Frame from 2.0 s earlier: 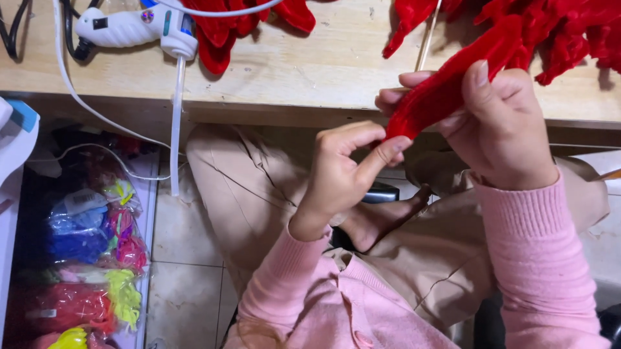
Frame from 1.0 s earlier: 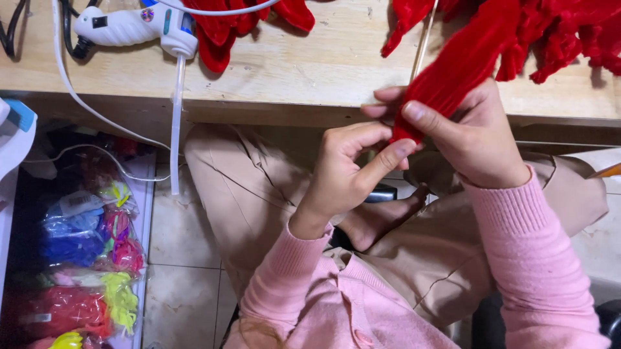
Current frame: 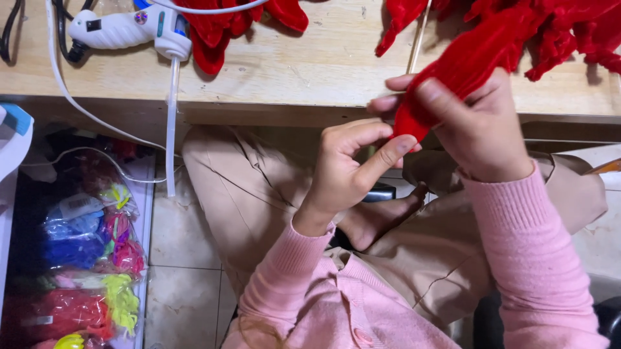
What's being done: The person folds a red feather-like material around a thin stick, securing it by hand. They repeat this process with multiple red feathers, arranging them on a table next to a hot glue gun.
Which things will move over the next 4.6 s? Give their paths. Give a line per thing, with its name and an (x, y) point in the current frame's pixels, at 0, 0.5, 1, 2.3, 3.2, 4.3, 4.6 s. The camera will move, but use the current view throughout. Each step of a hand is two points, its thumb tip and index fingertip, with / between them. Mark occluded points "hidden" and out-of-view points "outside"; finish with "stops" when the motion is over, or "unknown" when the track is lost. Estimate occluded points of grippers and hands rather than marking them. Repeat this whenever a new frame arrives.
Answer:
red velvety petal: (460, 72) (455, 85) (447, 73) (458, 72) (463, 76) (461, 67) (466, 66)
left hand: (411, 140)/(415, 151) (407, 139)/(397, 147) (406, 138)/(411, 148) (411, 136)/(398, 155) (385, 108)/(392, 137) (391, 114)/(398, 110) (408, 140)/(409, 129)
right hand: (420, 88)/(402, 86) (463, 56)/(420, 69) (438, 86)/(413, 67) (406, 102)/(390, 104) (400, 91)/(387, 88) (406, 93)/(394, 81) (406, 100)/(381, 89)

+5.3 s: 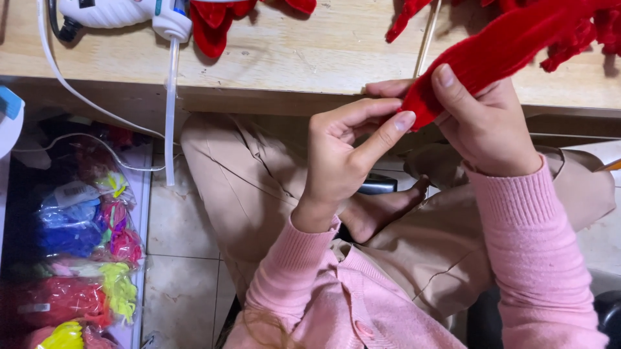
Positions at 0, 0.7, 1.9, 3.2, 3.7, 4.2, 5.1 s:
red velvety petal: (487, 56) (481, 55) (464, 80) (487, 50) (507, 59) (490, 58) (474, 88)
left hand: (409, 121)/(408, 106) (426, 136)/(420, 115) (403, 119)/(398, 114) (425, 119)/(424, 99) (451, 136)/(445, 142) (445, 131)/(436, 152) (437, 151)/(436, 154)
right hand: (437, 72)/(427, 83) (422, 112)/(415, 103) (511, 26)/(449, 59) (489, 44)/(471, 57) (435, 98)/(427, 86) (425, 81)/(428, 105) (538, 36)/(460, 72)

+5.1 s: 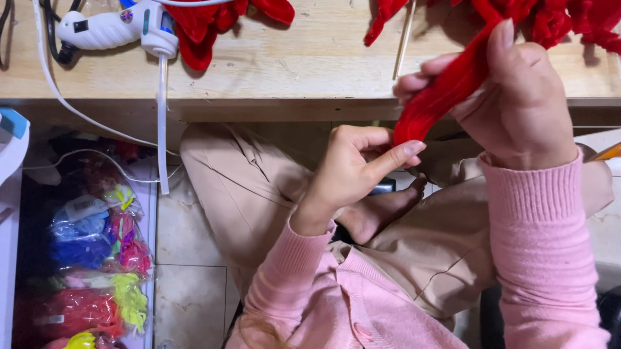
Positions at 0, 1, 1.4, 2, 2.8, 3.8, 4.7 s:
red velvety petal: (448, 85) (422, 111) (420, 109) (420, 107) (425, 107) (425, 111) (420, 109)
left hand: (418, 149)/(419, 152) (409, 72)/(416, 84) (403, 69)/(413, 78) (397, 67)/(405, 87) (396, 105)/(398, 74) (408, 84)/(414, 92) (418, 82)/(422, 82)
right hand: (501, 32)/(433, 70) (400, 140)/(407, 160) (403, 136)/(410, 151) (404, 132)/(397, 137) (412, 141)/(403, 139) (413, 140)/(404, 141) (399, 134)/(414, 155)

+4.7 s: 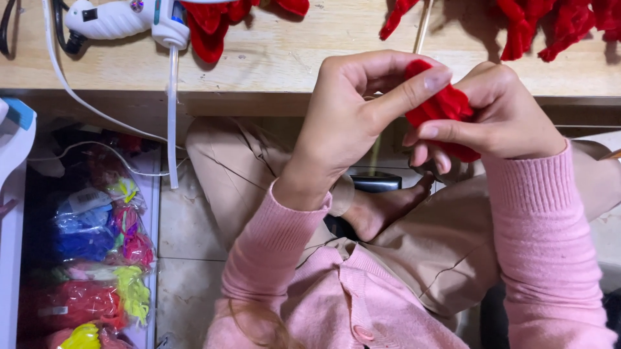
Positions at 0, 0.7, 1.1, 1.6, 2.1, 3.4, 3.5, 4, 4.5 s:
red velvety petal: (441, 107) (441, 104) (437, 113) (475, 62) (482, 60) hidden hidden hidden hidden
left hand: (444, 79)/(446, 79) (433, 71)/(435, 60) (429, 63)/(436, 77) (439, 137)/(422, 105) (425, 142)/(427, 140) outside/(243, 6) outside (276, 6)/(278, 25) (296, 20)/(290, 34)
right hand: (417, 132)/(431, 154) (433, 137)/(418, 126) (417, 150)/(426, 132) (431, 77)/(435, 76) (417, 84)/(421, 69) (426, 53)/(414, 61) (419, 52)/(407, 61) (404, 48)/(388, 58) (384, 46)/(383, 47)

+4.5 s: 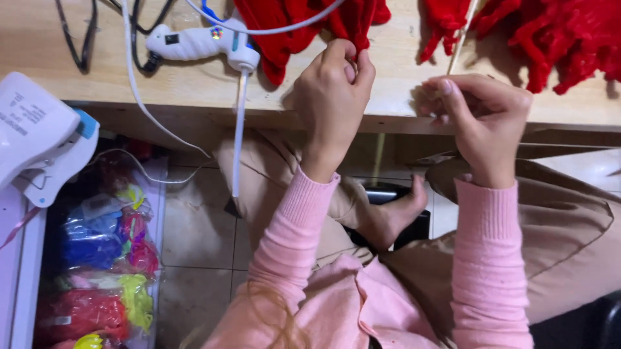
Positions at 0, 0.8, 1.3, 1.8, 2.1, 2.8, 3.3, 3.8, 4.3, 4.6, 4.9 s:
red velvety petal: hidden (490, 38) (516, 68) (531, 88) (545, 108) (549, 85) (555, 99) (544, 102) (541, 117) (524, 94) (521, 93)
left hand: (359, 52)/(354, 64) (442, 104)/(425, 79) (461, 143)/(453, 135) (472, 147)/(465, 149) (476, 158)/(471, 157) (482, 142)/(469, 172) (487, 155)/(488, 164) (492, 154)/(494, 167) (480, 149)/(480, 162) (474, 145)/(477, 160) (471, 137)/(473, 151)
right hand: (437, 78)/(434, 78) (448, 79)/(449, 98) (464, 109)/(466, 131) (488, 126)/(481, 146) (490, 129)/(483, 117) (475, 119)/(448, 110) (510, 114)/(490, 95) (486, 125)/(466, 112) (474, 127)/(442, 114) (481, 112)/(466, 129) (479, 117)/(466, 129)

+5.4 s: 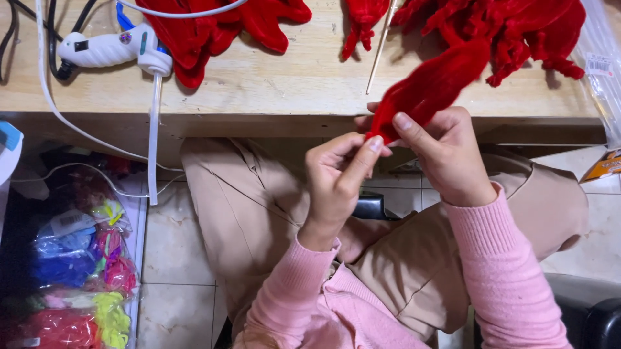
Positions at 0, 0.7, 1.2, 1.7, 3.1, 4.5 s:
red velvety petal: (430, 89) (450, 118) (451, 103) (462, 117) (440, 128) (452, 118)
left hand: (380, 139)/(388, 153) (384, 143)/(385, 137) (389, 147)/(392, 144) (394, 149)/(397, 150) (374, 139)/(384, 130) (407, 158)/(407, 158)
right hand: (392, 115)/(377, 112) (398, 110)/(378, 108) (390, 115)/(350, 119) (409, 111)/(372, 110) (508, 86)/(424, 108) (469, 88)/(417, 95)

